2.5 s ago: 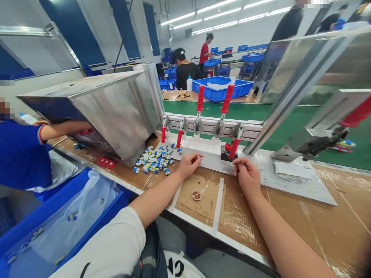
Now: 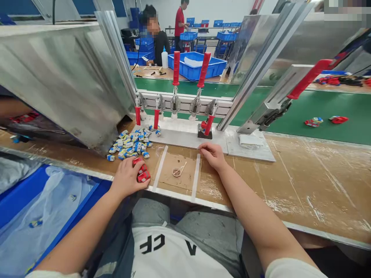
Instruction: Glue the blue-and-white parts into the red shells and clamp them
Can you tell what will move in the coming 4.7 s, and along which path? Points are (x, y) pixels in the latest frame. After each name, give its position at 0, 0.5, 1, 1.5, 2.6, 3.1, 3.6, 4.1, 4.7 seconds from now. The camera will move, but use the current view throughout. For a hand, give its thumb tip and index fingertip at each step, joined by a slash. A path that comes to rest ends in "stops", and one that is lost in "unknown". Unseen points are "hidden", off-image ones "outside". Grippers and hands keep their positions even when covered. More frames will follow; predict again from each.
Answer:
red plastic shell: (144, 176) (149, 173) (177, 151) (178, 149) (181, 150) (179, 150) (180, 150) (168, 142) (163, 141)
glue swab stick: hidden hidden hidden hidden (188, 148) (188, 150) (188, 148) (183, 158) (178, 169)
left hand: (145, 178)/(143, 164) (151, 176)/(149, 170) (183, 155)/(180, 148) (185, 155)/(179, 146) (186, 158)/(180, 148) (185, 157)/(179, 148) (186, 157)/(179, 148) (171, 142)/(169, 139) (156, 134)/(166, 137)
right hand: (200, 150)/(197, 151) (177, 170)/(186, 173) (180, 172)/(187, 176) (177, 167)/(183, 172) (192, 141)/(197, 152) (192, 144)/(199, 153) (194, 143)/(199, 154) (177, 139)/(176, 144) (172, 143)/(175, 136)

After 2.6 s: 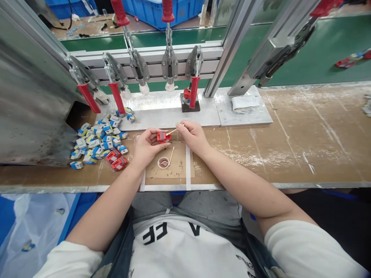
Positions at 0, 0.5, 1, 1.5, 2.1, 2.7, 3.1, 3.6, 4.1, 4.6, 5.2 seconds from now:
red-handled toggle clamp: (194, 92) (194, 92) (194, 92) (194, 92) (194, 92) (194, 92) (194, 92) (194, 92) (194, 92) (194, 92) (202, 75)
red plastic shell: (163, 137) (162, 136) (164, 136) (136, 130) (126, 130) (191, 136) (212, 162) (236, 177) (233, 169) (199, 131) (175, 103)
blue-and-white part: hidden hidden hidden hidden (155, 119) (208, 130) (226, 147) (232, 152) (219, 151) hidden hidden
glue swab stick: (172, 131) (173, 133) (171, 132) (169, 145) (166, 159) stops
left hand: (172, 145)/(163, 134) (171, 144)/(161, 133) (172, 144)/(162, 134) (147, 130)/(145, 126) (122, 123)/(140, 123) (183, 121)/(196, 125) (203, 128)/(207, 146) (219, 169)/(215, 149) (212, 162)/(222, 146) (200, 136)/(203, 119) (183, 110)/(177, 104)
right hand: (175, 123)/(184, 135) (176, 125)/(187, 135) (178, 125)/(187, 137) (156, 122)/(157, 128) (151, 128)/(153, 119) (208, 143)/(207, 124) (222, 161)/(222, 138) (234, 163)/(223, 147) (228, 152)/(211, 146) (190, 125)/(186, 131) (222, 44)/(209, 71)

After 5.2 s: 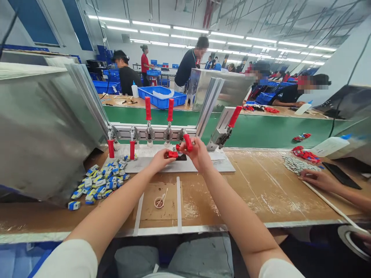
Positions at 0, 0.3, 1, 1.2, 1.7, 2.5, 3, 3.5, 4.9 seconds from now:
red-handled toggle clamp: (188, 143) (190, 107) (187, 111) (187, 111) (193, 119) (182, 149) stops
red plastic shell: (172, 154) (172, 155) (173, 153) (177, 148) stops
red plastic shell: (117, 201) (117, 201) (117, 201) (117, 201) (117, 201) (117, 201) (131, 202) (155, 178) (156, 182)
red shell with blue-and-white insert: (179, 148) (179, 148) (186, 159) (188, 181) stops
glue swab stick: (162, 198) (162, 198) (162, 198) hidden hidden hidden (163, 198) hidden (165, 179)
left hand: (177, 159)/(173, 154) (177, 160)/(173, 154) (175, 155)/(173, 151) (178, 153)/(177, 148) (181, 150)/(179, 146) (156, 167)/(155, 160) (133, 207)/(136, 199) (159, 180)/(159, 173) (161, 187)/(161, 179)
right hand: (195, 135)/(191, 142) (185, 103)/(185, 110) (181, 155)/(188, 155) (183, 186)/(186, 181) (195, 100)/(185, 115) (174, 169)/(174, 171) (158, 183)/(168, 185) (158, 198)/(166, 201) (167, 174)/(175, 181)

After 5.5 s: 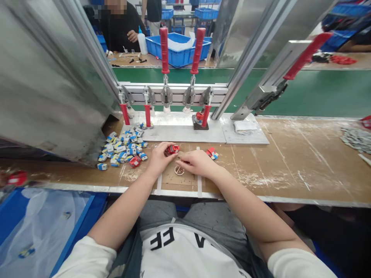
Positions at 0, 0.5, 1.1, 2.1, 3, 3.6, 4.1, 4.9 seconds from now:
red-handled toggle clamp: (205, 117) (205, 117) (205, 117) (205, 117) (207, 114) (222, 52) (222, 52) (225, 45)
red plastic shell: (199, 117) (199, 117) (199, 117) (199, 117) (199, 117) (199, 117) (185, 126) (198, 154)
red plastic shell: (172, 150) (146, 165) (180, 125) (188, 132) (188, 121) (187, 119) (177, 121) (199, 114)
blue-and-white part: hidden (139, 137) (197, 126) (191, 128) hidden hidden hidden hidden
left hand: (176, 154)/(176, 146) (152, 169)/(148, 161) (184, 133)/(178, 120) (192, 134)/(190, 126) (196, 127)/(192, 116) (194, 121)/(189, 116) (184, 125)/(178, 117) (205, 118)/(201, 113)
right hand: (177, 163)/(189, 167) (137, 144)/(139, 139) (200, 125)/(195, 124) (193, 130)/(186, 124) (219, 110)/(215, 119) (217, 95)/(216, 98) (186, 136)/(182, 121) (230, 38)/(232, 29)

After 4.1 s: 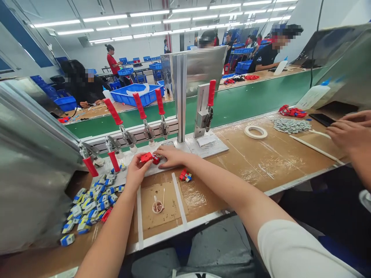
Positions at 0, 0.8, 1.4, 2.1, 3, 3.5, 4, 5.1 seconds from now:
red-handled toggle clamp: (159, 102) (159, 98) (167, 134) (170, 138) (173, 144) (173, 144) (173, 144) (164, 137)
red plastic shell: (156, 159) (174, 182) stops
red plastic shell: (146, 158) (167, 144) (170, 144) (172, 144) (169, 146) (170, 146) (170, 146) (164, 144)
left hand: (152, 160)/(146, 154) (171, 146)/(168, 142) (171, 146)/(168, 141) (172, 148)/(169, 142) (168, 158)/(163, 148) outside (122, 266)/(123, 270) (170, 148)/(168, 143)
right hand: (160, 168)/(153, 155) (154, 99)/(158, 91) (161, 139)/(171, 144) (165, 154)/(172, 157) (178, 167)/(177, 172) (181, 167)/(182, 173) (185, 161)/(186, 168) (163, 148)/(170, 145)

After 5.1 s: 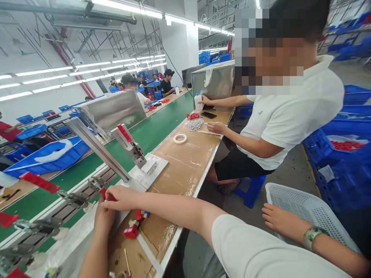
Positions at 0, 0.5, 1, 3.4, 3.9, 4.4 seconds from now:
red-handled toggle clamp: (103, 193) (74, 168) (76, 170) stops
red plastic shell: (111, 198) (107, 200) (93, 242) (140, 232) (160, 148) hidden
red shell with blue-and-white insert: (141, 215) (141, 215) (134, 222) hidden hidden hidden
left hand: (116, 199)/(114, 195) (113, 197)/(111, 200) (102, 241)/(93, 236) unknown
right hand: (104, 208)/(111, 199) (52, 176)/(68, 169) (126, 238)/(127, 223) (135, 246)/(121, 229) (156, 142)/(157, 144) (159, 153)/(159, 152)

